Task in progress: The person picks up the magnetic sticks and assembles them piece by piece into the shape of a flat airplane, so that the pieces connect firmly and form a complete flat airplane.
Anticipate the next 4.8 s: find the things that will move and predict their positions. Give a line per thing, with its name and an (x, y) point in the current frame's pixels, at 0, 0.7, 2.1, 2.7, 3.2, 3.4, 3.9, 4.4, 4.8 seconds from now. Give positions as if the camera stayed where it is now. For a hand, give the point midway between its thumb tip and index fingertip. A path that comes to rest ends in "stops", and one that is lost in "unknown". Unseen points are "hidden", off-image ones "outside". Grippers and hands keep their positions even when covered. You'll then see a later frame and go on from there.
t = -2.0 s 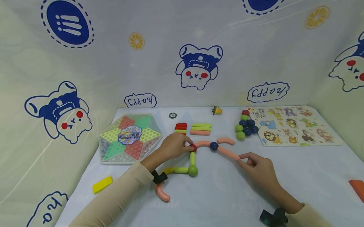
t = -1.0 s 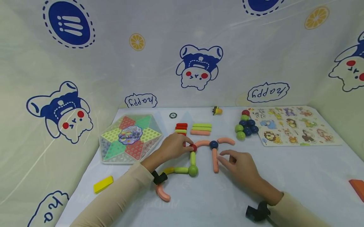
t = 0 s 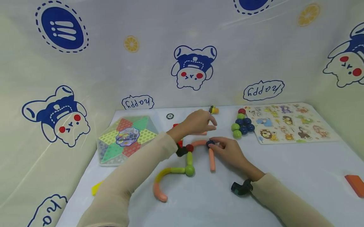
green magnetic ball: (237, 134) (238, 134) (205, 143) (208, 178) (210, 178) (209, 178) (208, 177) (211, 176) (215, 174)
left hand: (215, 129) (237, 134) (202, 143) (207, 180) (207, 178) (191, 172) (160, 189) (160, 201) (161, 202)
right hand: (209, 143) (209, 144) (208, 145) (208, 144) (208, 144) (210, 144) (208, 177) (210, 178) (214, 175)

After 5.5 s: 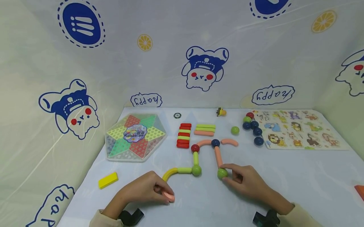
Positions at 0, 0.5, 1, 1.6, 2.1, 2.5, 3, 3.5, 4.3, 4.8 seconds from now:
short red magnetic stick: (183, 146) (183, 146) (183, 146) (182, 149) (194, 143) (211, 163) (212, 171) stops
left hand: (170, 200) (190, 174) (197, 171) stops
right hand: (221, 175) (215, 150) (186, 142) (182, 150) (195, 146) (213, 166) (214, 175) (212, 175) (211, 175) (215, 174)

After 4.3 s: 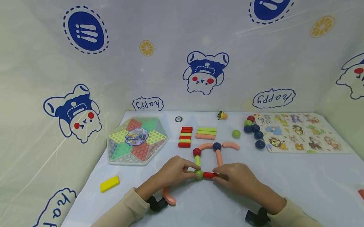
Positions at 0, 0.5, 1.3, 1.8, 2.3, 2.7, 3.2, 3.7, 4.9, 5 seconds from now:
short red magnetic stick: (184, 145) (184, 145) (184, 145) (184, 145) (184, 145) (184, 145) (187, 160) (185, 200) stops
left hand: (199, 175) (199, 175) (172, 205) (173, 205) (172, 205) (173, 205) stops
right hand: (212, 178) (216, 178) (230, 149) (201, 141) (185, 146) (187, 147) (190, 165) (188, 203) stops

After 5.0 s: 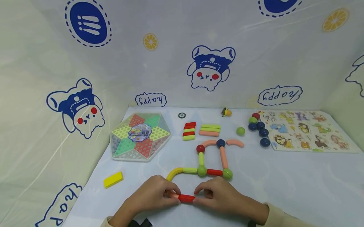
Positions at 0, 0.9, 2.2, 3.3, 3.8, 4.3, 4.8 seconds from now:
green magnetic ball: (241, 131) (241, 131) (228, 148) (200, 202) stops
left hand: (179, 201) (178, 201) (178, 201) (179, 201) (182, 201) (195, 203) (201, 203)
right hand: (193, 200) (250, 133) (228, 151) (200, 204) (200, 202) (204, 152) (191, 137)

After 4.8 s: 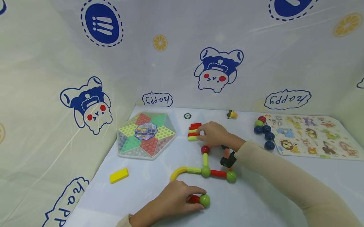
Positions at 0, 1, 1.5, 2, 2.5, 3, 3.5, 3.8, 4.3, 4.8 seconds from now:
short light green magnetic stick: (193, 138) (197, 136) (219, 163) (221, 206) (213, 212) (207, 216) (203, 216) stops
right hand: (196, 138) (199, 140) (220, 168) (221, 211) (214, 220) (210, 221) (205, 221) (208, 214) (233, 164) (263, 145)

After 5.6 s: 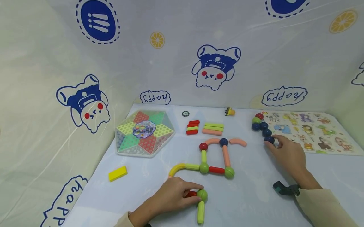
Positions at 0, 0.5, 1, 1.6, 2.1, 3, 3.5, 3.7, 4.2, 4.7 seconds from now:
green magnetic ball: (202, 195) (202, 195) (202, 195) (202, 195) (201, 191) (202, 191) (202, 191) (201, 191) (202, 186) (202, 187)
short red magnetic stick: (191, 194) (191, 194) (191, 194) (191, 194) (189, 190) (190, 189) (190, 189) (188, 188) stops
short light green magnetic stick: (201, 212) (201, 212) (201, 212) (201, 212) (201, 206) (199, 206) (199, 206) (199, 206) (200, 202) (201, 200)
dark blue magnetic ball: (270, 140) (235, 155) (204, 209) (201, 217) (199, 224) (196, 223) (196, 223) (195, 223) (199, 218) (198, 219)
left hand: (202, 197) (202, 197) (202, 197) (202, 196) (198, 191) (184, 164) (192, 181) (192, 192) (193, 189) (202, 220)
right hand: (269, 141) (234, 158) (205, 211) outside outside (229, 171) (229, 170) (230, 170) (235, 160) (241, 141)

